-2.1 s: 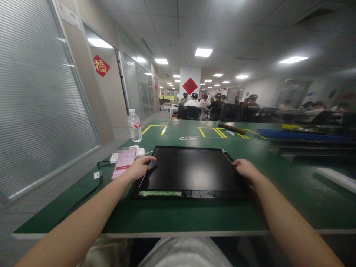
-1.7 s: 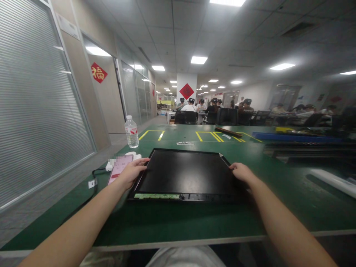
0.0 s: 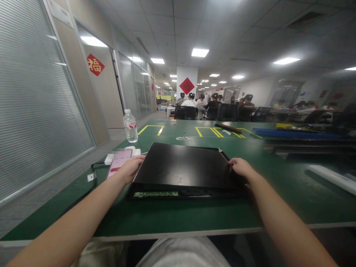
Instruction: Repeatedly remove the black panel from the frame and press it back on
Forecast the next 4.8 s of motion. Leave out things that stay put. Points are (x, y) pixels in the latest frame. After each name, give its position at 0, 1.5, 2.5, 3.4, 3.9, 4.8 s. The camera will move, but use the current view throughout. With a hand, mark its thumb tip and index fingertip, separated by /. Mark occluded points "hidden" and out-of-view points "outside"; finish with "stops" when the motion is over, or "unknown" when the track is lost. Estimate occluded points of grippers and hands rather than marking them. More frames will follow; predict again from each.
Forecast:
left hand: (151, 163)/(153, 155) (153, 160)/(154, 155) (151, 159)/(154, 153) (155, 163)/(154, 156) (155, 165)/(156, 157) (155, 165)/(153, 163)

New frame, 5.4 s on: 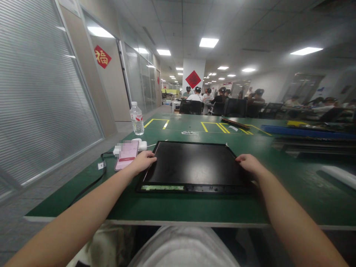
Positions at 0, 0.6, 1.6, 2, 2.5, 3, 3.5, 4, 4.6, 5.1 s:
left hand: (158, 161)/(157, 160) (159, 161)/(157, 161) (161, 168)/(162, 158) (159, 183)/(167, 165) (155, 184)/(168, 165) (155, 183)/(168, 167) (159, 169)/(163, 161) (152, 164)/(157, 161) (150, 163)/(156, 159) (150, 163)/(156, 160)

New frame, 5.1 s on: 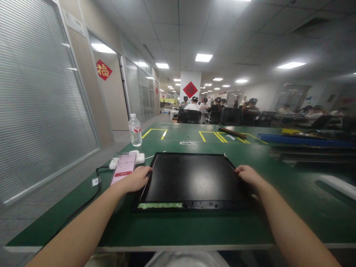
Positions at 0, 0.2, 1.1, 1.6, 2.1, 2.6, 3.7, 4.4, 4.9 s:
black flat panel: (192, 176) (191, 176) (191, 171) (192, 170) (192, 172) (192, 170) (200, 161) (255, 153) (250, 155)
left hand: (147, 176)/(154, 172) (147, 176)/(155, 171) (151, 167)/(152, 158) (158, 164)/(155, 158) (161, 168)/(159, 164) (161, 168)/(160, 159) (155, 157)/(158, 156) (161, 181)/(163, 175) (161, 181)/(163, 174)
right hand: (240, 177)/(233, 173) (240, 177)/(233, 173) (240, 176)/(234, 173) (240, 176)/(234, 173) (239, 176)/(234, 173) (238, 173)/(234, 170) (248, 157)/(246, 156) (271, 158)/(281, 156) (268, 162)/(279, 161)

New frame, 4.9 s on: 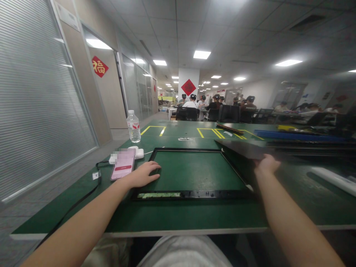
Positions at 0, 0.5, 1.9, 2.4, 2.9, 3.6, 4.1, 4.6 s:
black flat panel: (246, 150) (244, 150) (245, 152) (241, 150) (233, 146) (220, 139) (209, 148) (188, 151)
left hand: (160, 175)/(162, 169) (160, 176)/(162, 169) (160, 176)/(162, 169) (159, 176)/(162, 169) (159, 176)/(162, 169) (160, 163)/(162, 158) (153, 158)/(157, 153) (146, 150)/(150, 142)
right hand: (262, 156)/(273, 154) (258, 157)/(265, 156) (253, 160)/(259, 157) (252, 155)/(253, 154) unknown

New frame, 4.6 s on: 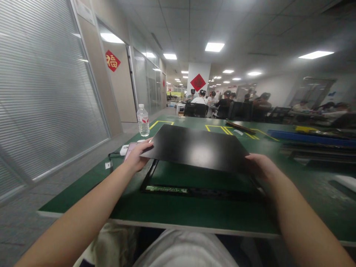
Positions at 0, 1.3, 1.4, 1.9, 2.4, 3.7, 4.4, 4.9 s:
black flat panel: (197, 148) (198, 159) (198, 159) (197, 161) (197, 161) stops
left hand: (155, 144)/(159, 137) (161, 154)/(163, 149) (162, 155)/(163, 150) (163, 157)/(162, 153) (164, 158)/(165, 154) stops
right hand: (246, 158)/(242, 156) (246, 161)/(244, 158) (246, 161)/(244, 159) (246, 161)/(244, 161) (245, 161)/(244, 162) (243, 162)/(240, 162) stops

